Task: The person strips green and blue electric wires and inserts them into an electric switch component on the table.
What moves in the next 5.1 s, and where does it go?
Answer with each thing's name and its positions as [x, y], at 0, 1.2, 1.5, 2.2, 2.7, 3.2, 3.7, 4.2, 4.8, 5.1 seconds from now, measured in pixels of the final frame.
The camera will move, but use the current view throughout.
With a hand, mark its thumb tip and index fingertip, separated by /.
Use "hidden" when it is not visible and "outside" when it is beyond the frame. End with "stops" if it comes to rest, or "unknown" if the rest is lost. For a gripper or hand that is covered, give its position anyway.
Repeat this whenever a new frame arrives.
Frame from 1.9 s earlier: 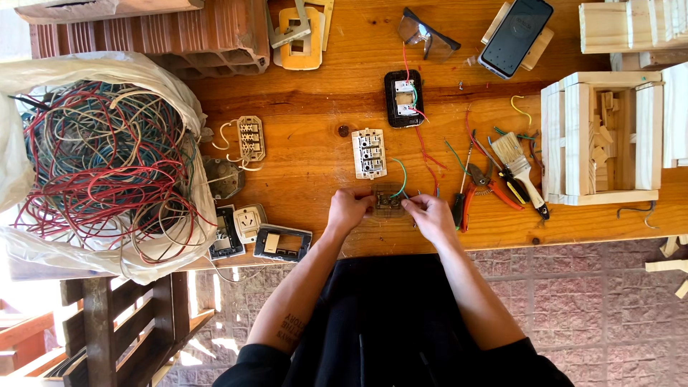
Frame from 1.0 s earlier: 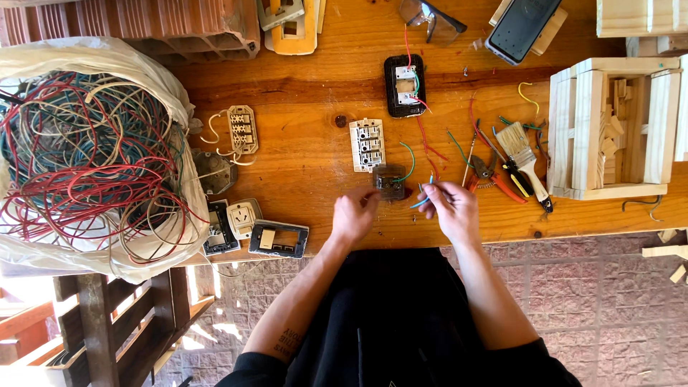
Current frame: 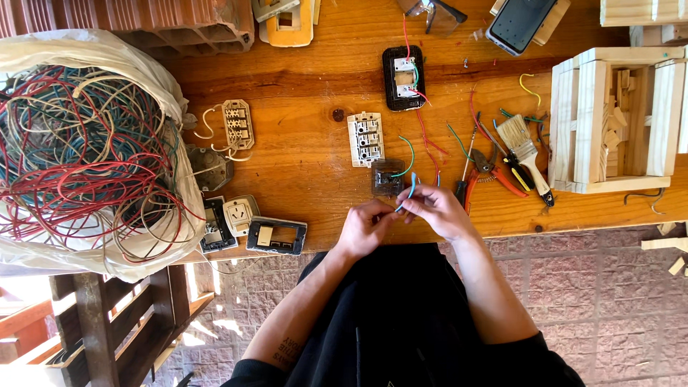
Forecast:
short blue wire: [412, 190] [390, 172] [385, 170] [382, 171] [387, 182] [391, 171] [389, 150] stops
left hand: [398, 212]/[395, 215] [387, 186]/[385, 178] [386, 184]/[385, 178] [385, 184]/[384, 179] [386, 184]/[384, 179] [387, 183]/[385, 176] [388, 182]/[388, 175] [389, 182]/[384, 185] stops
right hand: [403, 205]/[398, 200] [394, 174]/[391, 169] [390, 175]/[388, 173] [386, 174]/[385, 172] [391, 183]/[386, 181] [386, 172]/[386, 167] [391, 158]/[389, 147] [393, 156]/[387, 153] stops

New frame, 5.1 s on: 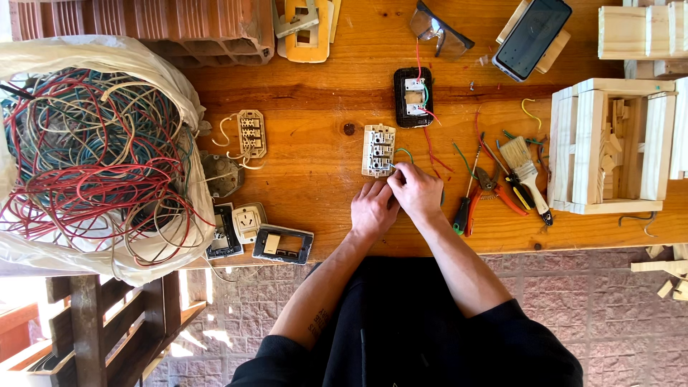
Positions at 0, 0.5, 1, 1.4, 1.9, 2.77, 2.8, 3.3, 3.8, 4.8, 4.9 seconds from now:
short blue wire: [443, 198] [443, 198] [443, 198] [443, 198] [443, 198] [443, 198] [443, 198] [443, 198] [443, 200] [463, 208] [461, 211]
left hand: [397, 195]/[391, 197] [398, 196]/[391, 196] [379, 178]/[372, 155] [381, 169]/[382, 153] [381, 169]/[382, 153] [369, 180]/[371, 159] [368, 182]/[370, 162] [392, 221]/[398, 207] [437, 229]/[442, 218] [445, 208]/[442, 205] [435, 211]/[439, 213]
right hand: [402, 171]/[398, 168] [402, 168]/[393, 165] [400, 169]/[393, 167] [400, 169]/[393, 167] [397, 168]/[389, 167] [425, 186]/[421, 175] [430, 188]/[426, 177] [466, 214]/[466, 210] [445, 208]/[447, 208] [461, 209]/[454, 207] [464, 213]/[456, 212]

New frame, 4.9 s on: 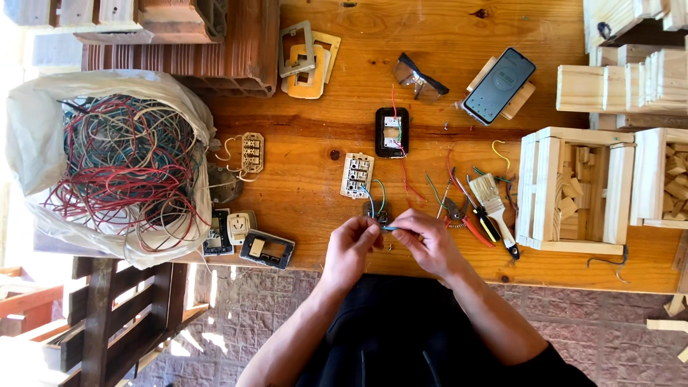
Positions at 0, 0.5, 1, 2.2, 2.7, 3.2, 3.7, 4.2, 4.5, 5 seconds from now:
short blue wire: [389, 228] [389, 234] [384, 227] [389, 214] [411, 214] [404, 221] [402, 220] [415, 209] [407, 212] [407, 214]
left hand: [377, 228]/[381, 230] [384, 237]/[383, 228] [358, 216]/[362, 233] [365, 227]/[376, 231] [364, 225]/[372, 231] [385, 233]/[387, 234] [383, 228]/[384, 239] [385, 229]/[381, 214] [388, 226]/[386, 228] [365, 220]/[372, 234]
right hand: [391, 230]/[386, 228] [395, 233]/[389, 234] [392, 231]/[385, 237] [392, 216]/[383, 220] [413, 207]/[405, 211] [404, 212]/[396, 217] [403, 215]/[394, 217] [418, 201]/[408, 201] [408, 204]/[398, 206] [409, 208]/[399, 207]

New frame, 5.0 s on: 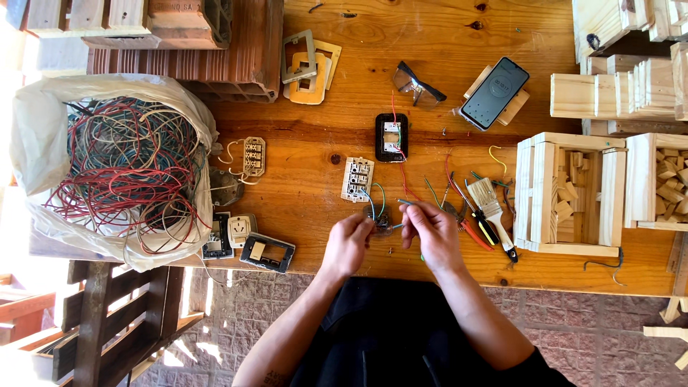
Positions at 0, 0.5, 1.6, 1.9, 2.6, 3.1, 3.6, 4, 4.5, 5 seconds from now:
short blue wire: [410, 214] [404, 219] [404, 219] [406, 214] [400, 215] [397, 214] [394, 218] [397, 217] [403, 216] [386, 216]
left hand: [367, 221]/[374, 235] [383, 228]/[389, 241] [391, 237]/[385, 242] [381, 229]/[386, 252] [388, 231]/[386, 232] [382, 226]/[379, 222] [380, 223]/[380, 254] [385, 230]/[383, 229] [365, 216]/[370, 242] [375, 230]/[371, 232]
right hand: [410, 209]/[400, 208] [405, 214]/[396, 213] [406, 211]/[396, 208] [411, 205]/[402, 203] [405, 203]/[396, 203] [399, 210]/[388, 208] [396, 215]/[386, 214] [401, 210]/[391, 208] [407, 207]/[397, 204] [390, 211]/[382, 209]

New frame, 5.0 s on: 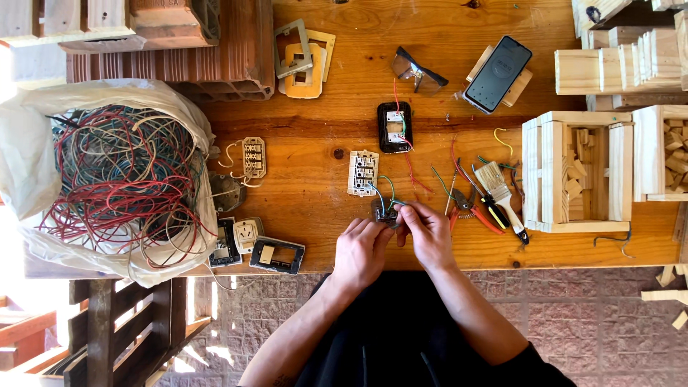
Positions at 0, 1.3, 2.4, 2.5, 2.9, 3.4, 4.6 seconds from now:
short blue wire: [400, 213] [385, 196] [374, 173] [374, 175] [369, 169] stops
left hand: [391, 228]/[386, 230] [377, 196]/[384, 185] [353, 191]/[351, 172] [355, 195]/[354, 173] [360, 195]/[359, 177] [360, 195]/[359, 177] [363, 188]/[358, 176]
right hand: [404, 208]/[395, 205] [389, 198]/[387, 207] [382, 175]/[377, 171] [381, 170]/[375, 166] [375, 174]/[373, 168] [373, 176]/[374, 169] [373, 177]/[379, 173]

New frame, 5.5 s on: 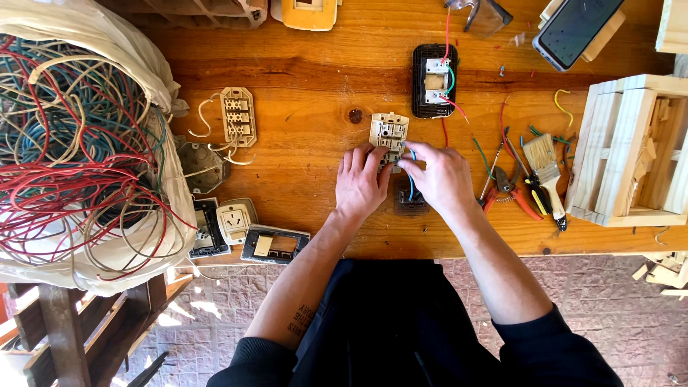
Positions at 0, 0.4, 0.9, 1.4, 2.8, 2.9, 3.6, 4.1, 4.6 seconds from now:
short blue wire: [413, 154] [404, 149] [405, 145] hidden [403, 145] [402, 145] [401, 156] stops
left hand: [390, 165]/[385, 148] [390, 164]/[385, 148] [389, 164]/[384, 148] [390, 164]/[384, 148] [392, 165]/[385, 147] [392, 165]/[385, 148] [392, 165]/[389, 148] [380, 206]/[380, 184] [427, 224]/[429, 210]
right hand: [404, 161]/[405, 142] [405, 152]/[405, 145] [406, 144]/[407, 145] [403, 141]/[402, 141] [404, 162]/[411, 160] [403, 161]/[410, 159] [444, 182]/[448, 180] [532, 181]/[535, 173] [535, 165]/[539, 162]

